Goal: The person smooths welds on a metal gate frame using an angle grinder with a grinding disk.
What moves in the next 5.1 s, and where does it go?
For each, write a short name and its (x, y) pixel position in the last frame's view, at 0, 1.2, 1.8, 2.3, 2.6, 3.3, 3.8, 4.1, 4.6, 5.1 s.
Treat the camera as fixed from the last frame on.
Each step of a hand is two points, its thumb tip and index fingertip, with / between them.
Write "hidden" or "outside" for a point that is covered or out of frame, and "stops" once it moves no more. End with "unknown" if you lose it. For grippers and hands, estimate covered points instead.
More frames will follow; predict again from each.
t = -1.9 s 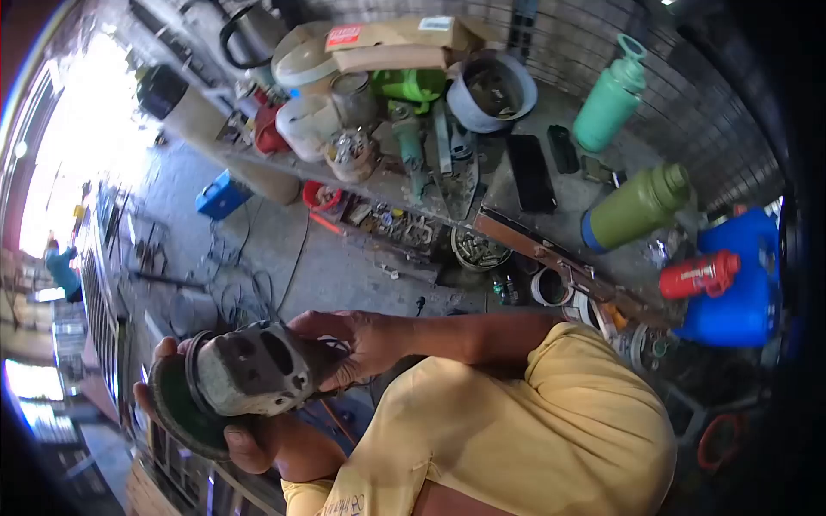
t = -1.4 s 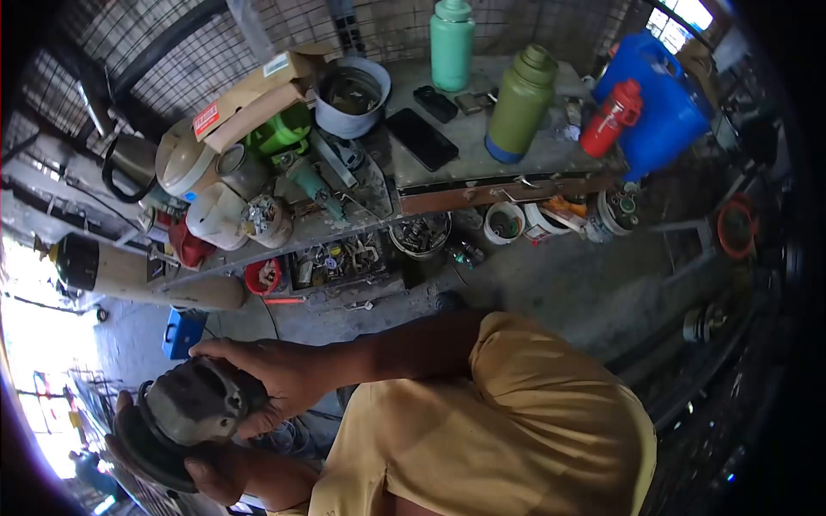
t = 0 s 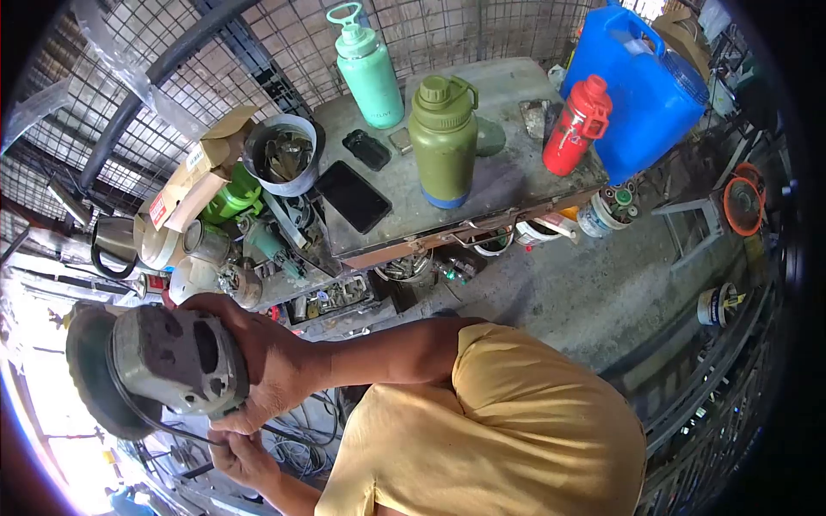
green angle grinder: (168, 361) (200, 283) (214, 432) (178, 440) (134, 418) (91, 419) (99, 431) (109, 451) (85, 434) (91, 441)
black power cord with plug: (194, 436) (269, 492) outside outside (169, 515) (195, 468) (147, 456) (115, 463) (180, 467) (196, 469)
left hand: (220, 434)/(219, 418) (265, 496)/(279, 492) outside outside outside (190, 466)/(198, 468) (147, 456)/(152, 458) (113, 462)/(118, 465) (177, 466)/(182, 466) (193, 469)/(196, 465)
right hand: (225, 422)/(188, 293) (216, 321)/(196, 244) (228, 436)/(200, 419) (169, 435)/(172, 434) (128, 408)/(130, 419) (85, 412)/(87, 418) (93, 428)/(97, 430) (102, 445)/(111, 455) (78, 427)/(82, 438) (83, 435)/(86, 441)

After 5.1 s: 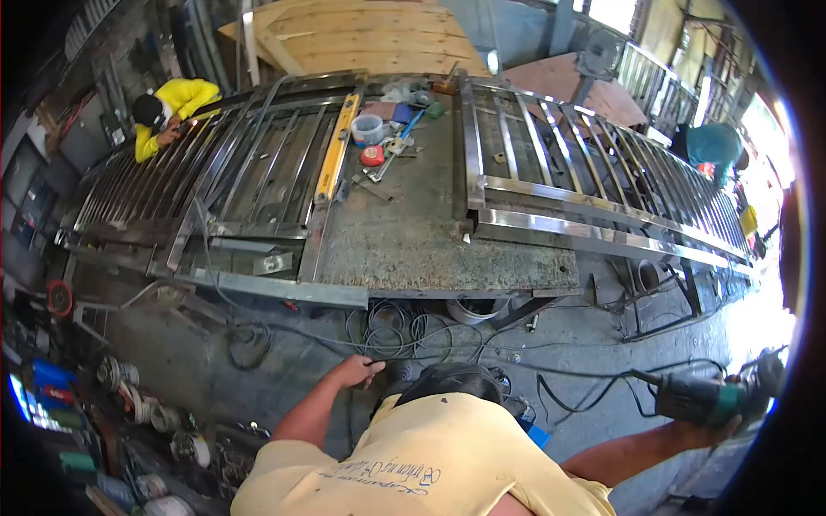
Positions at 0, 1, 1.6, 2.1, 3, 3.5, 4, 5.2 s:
green angle grinder: (720, 397) (580, 419) (579, 404) (552, 396) (585, 395) (659, 428) (684, 406) (746, 380)
black power cord with plug: (374, 366) (295, 171) (405, 239) (418, 294) (447, 309) (583, 315) (637, 302) (734, 292)
left hand: (383, 368)/(373, 375) (267, 164)/(294, 146) (416, 244)/(417, 229) (425, 305)/(422, 289) (458, 320)/(453, 303) (588, 327)/(583, 312) (637, 307)/(635, 302) (736, 296)/(732, 294)
right hand: (736, 420)/(744, 382) (596, 438)/(594, 397) (587, 417)/(585, 383) (557, 407)/(566, 381) (592, 397)/(600, 383) (671, 428)/(666, 422) (693, 402)/(689, 409) (751, 377)/(748, 384)

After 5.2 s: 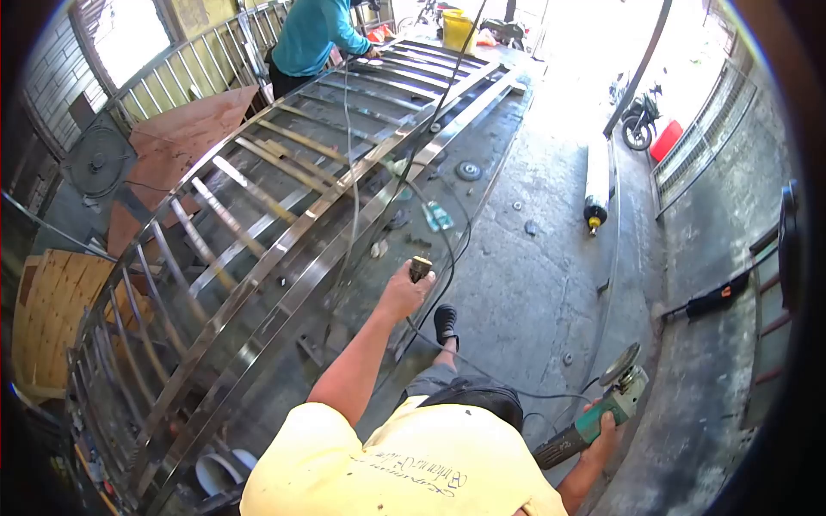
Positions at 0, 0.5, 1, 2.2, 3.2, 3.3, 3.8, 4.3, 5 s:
green angle grinder: (598, 415) (621, 259) (601, 194) (583, 178) (580, 184) (580, 186) (569, 186) (574, 192) (585, 198)
black power cord with plug: (419, 268) (383, 174) (373, 183) (413, 231) (377, 280) (368, 285) (363, 295) (363, 293) (355, 292)
white power strip: (398, 169) (411, 145) (413, 134) (426, 190) (392, 238) (389, 245) (383, 258) (380, 263) (379, 269)
left hand: (431, 273)/(421, 270) (403, 156)/(392, 151) (407, 152)/(397, 138) (439, 192)/(430, 193) (398, 232)/(389, 236) (387, 237)/(381, 239) (376, 246)/(370, 259) (378, 251)/(374, 259) (385, 245)/(368, 258)
right hand: (607, 414)/(618, 397) (628, 253)/(633, 249) (604, 183)/(606, 183) (588, 168)/(587, 171) (583, 174)/(582, 179) (583, 176)/(582, 180) (570, 178)/(568, 180) (575, 183)/(575, 185) (590, 188)/(586, 191)

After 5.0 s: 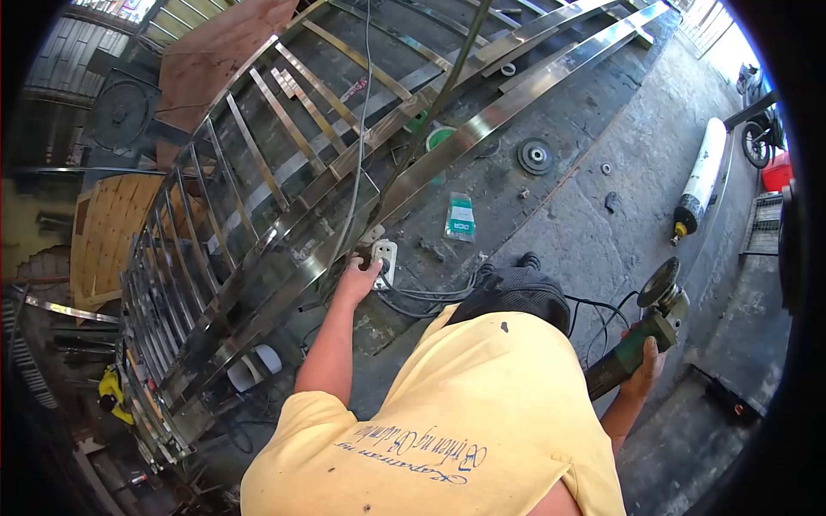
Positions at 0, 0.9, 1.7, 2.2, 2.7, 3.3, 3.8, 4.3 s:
green angle grinder: (641, 338) (647, 324) (603, 368) (528, 463) (477, 481) (329, 455) (202, 440) (200, 420)
black power cord with plug: (365, 263) (202, 227) (350, 214) (338, 222) (333, 218) (333, 218) hidden hidden
white power strip: (383, 262) (175, 227) (333, 206) (303, 246) stops
left hand: (379, 259)/(364, 260) (180, 234)/(153, 247) (325, 229)/(301, 203) (318, 278)/(301, 265) (349, 448)/(353, 433) (296, 441)/(300, 428) (287, 458)/(294, 448) (287, 440)/(290, 438)
right hand: (653, 340)/(655, 319) (664, 337)/(658, 296) (617, 390)/(622, 338) (533, 482)/(545, 447) (474, 494)/(488, 465) (306, 458)/(325, 445) (195, 450)/(184, 420) (208, 431)/(188, 405)

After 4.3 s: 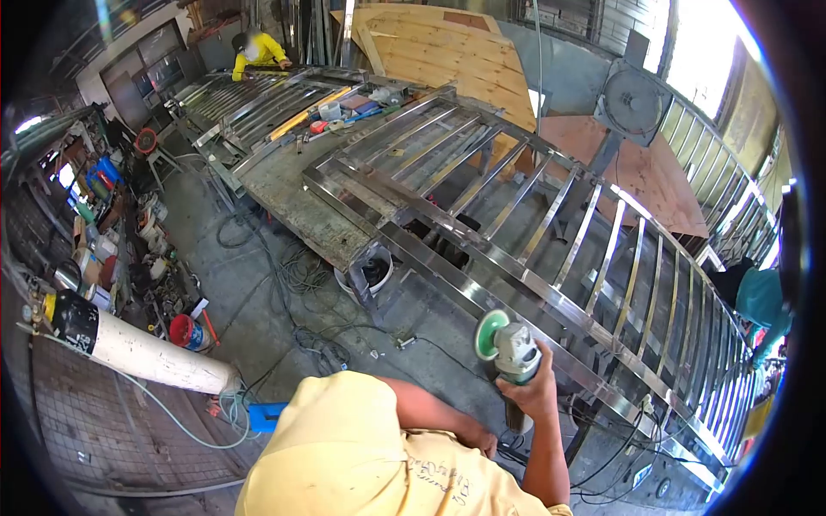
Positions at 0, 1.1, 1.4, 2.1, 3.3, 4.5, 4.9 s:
green angle grinder: (514, 364) (458, 326) (459, 297) (502, 284) (467, 188) (514, 264) (522, 268)
green polishing compound block: (399, 98) (399, 98) (399, 98) (399, 98) (381, 93) (494, 229) (366, 203)
left hand: (476, 464)/(472, 462) (343, 356)/(343, 359) (363, 330)/(363, 330) (354, 126)/(354, 128) (389, 97)/(380, 93) (488, 234)/(499, 226) (360, 217)/(365, 199)
right hand: (501, 383)/(536, 342) (444, 332)/(486, 299) (445, 299)/(487, 274) (502, 276)/(525, 277) (456, 179)/(490, 196) (501, 252)/(542, 270) (529, 272)/(526, 262)

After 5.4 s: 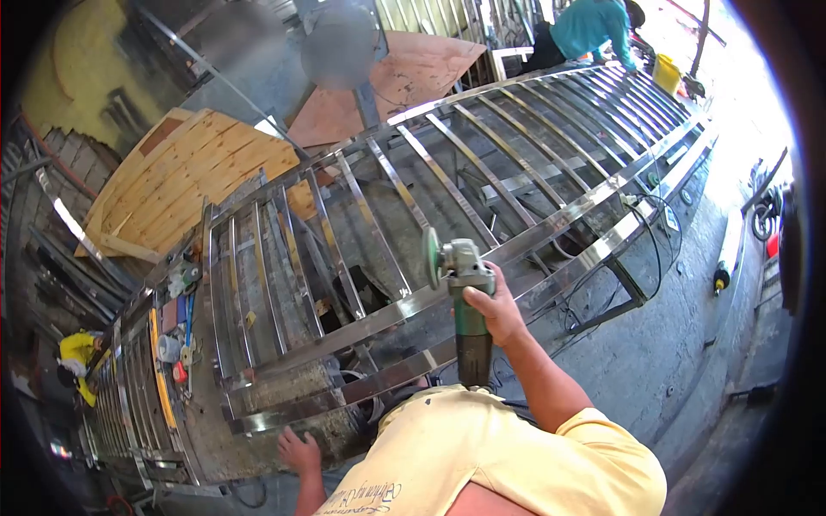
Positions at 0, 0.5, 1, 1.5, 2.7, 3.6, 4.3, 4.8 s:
green angle grinder: (467, 297) (399, 260) (416, 253) (404, 263) (433, 261) (425, 253) (420, 261) (423, 252)
left hand: (312, 430)/(290, 423) (409, 330)/(377, 292) (385, 310)/(382, 257) (380, 315)/(380, 258) (396, 291)/(418, 247) (399, 278)/(413, 237) (387, 285)/(408, 247) (390, 274)/(413, 238)
right hand: (466, 290)/(474, 265) (385, 262)/(421, 245) (395, 269)/(390, 266) (380, 273)/(378, 270) (411, 260)/(410, 264) (406, 251)/(405, 258) (399, 258)/(406, 262) (403, 251)/(411, 256)

